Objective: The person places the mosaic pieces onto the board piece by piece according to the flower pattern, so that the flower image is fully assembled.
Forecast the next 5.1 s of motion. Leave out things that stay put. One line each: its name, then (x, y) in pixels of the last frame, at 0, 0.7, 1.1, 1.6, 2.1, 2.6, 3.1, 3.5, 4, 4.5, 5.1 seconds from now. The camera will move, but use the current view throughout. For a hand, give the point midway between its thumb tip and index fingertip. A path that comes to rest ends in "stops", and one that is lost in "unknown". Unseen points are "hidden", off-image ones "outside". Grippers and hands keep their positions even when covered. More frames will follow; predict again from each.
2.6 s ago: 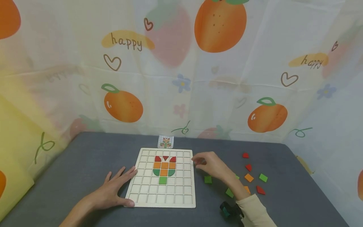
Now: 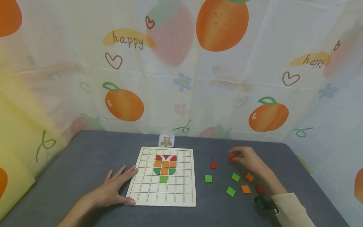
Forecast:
red quarter-circle tile: (232, 159) (216, 163) (208, 167) (192, 171) (178, 175) (172, 180) stops
right hand: (227, 156) (211, 161) (203, 164) (187, 167) (173, 172) (167, 176) (167, 177) (167, 177) (178, 170) (203, 161) (208, 164)

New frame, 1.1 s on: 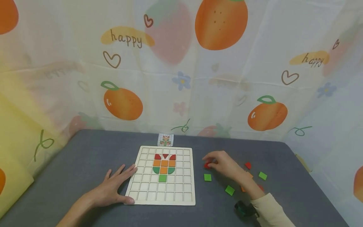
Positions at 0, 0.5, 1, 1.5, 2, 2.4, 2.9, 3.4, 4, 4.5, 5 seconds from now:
red quarter-circle tile: (207, 166) (191, 170) (177, 174) (171, 179) stops
red quarter-circle tile: (213, 165) (213, 165) (213, 165) (213, 165) (213, 165) (213, 165) (213, 165) (213, 165) (213, 165) (206, 164) (197, 163)
right hand: (202, 163) (186, 166) (172, 171) (166, 175) (166, 176) (167, 176) (177, 169) (202, 160) (207, 163) (201, 162) (192, 160)

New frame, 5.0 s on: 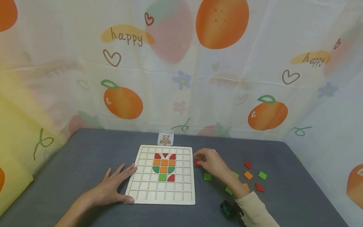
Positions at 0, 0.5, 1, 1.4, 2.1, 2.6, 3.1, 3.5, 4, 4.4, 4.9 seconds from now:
red quarter-circle tile: (197, 162) (184, 164) (167, 170) (158, 174) (153, 177) stops
right hand: (192, 160) (178, 161) (162, 168) (154, 170) (149, 174) (149, 174) (154, 173) (176, 169) (199, 172) (199, 174) (202, 176)

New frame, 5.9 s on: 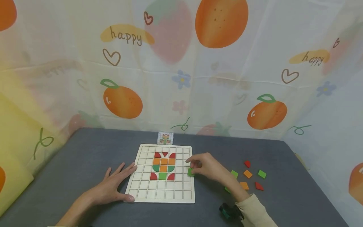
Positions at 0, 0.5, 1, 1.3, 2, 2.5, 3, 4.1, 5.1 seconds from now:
light green square tile: (191, 172) (180, 174) (179, 176) stops
light green square tile: (234, 174) (234, 174) (234, 174) (234, 174) (234, 174) hidden hidden (230, 174) (209, 167)
right hand: (185, 168) (175, 170) (173, 171) (172, 172) (179, 169) (199, 166) (220, 169) (224, 169) (202, 162)

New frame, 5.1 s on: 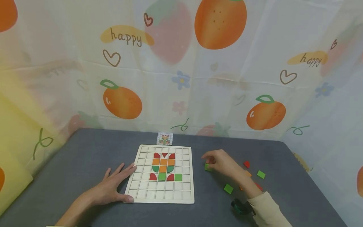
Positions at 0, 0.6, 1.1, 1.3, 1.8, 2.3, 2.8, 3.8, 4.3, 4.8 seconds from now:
light green square tile: (208, 167) (194, 166) (176, 167) (168, 169) (149, 173) (145, 175) stops
right hand: (201, 163) (187, 162) (170, 164) (162, 164) (144, 169) (139, 172) (140, 172) (165, 167) (202, 165) (237, 167)

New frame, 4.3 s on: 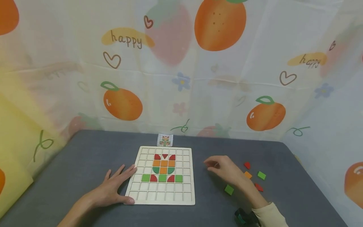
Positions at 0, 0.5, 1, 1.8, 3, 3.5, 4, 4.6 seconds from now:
light green square tile: (261, 175) (262, 175) (262, 175) (257, 176) (209, 170) (195, 175) (184, 180) (161, 185)
right hand: (202, 166) (237, 168) (254, 173) (251, 172) (204, 167) (189, 171) (174, 174) (154, 181)

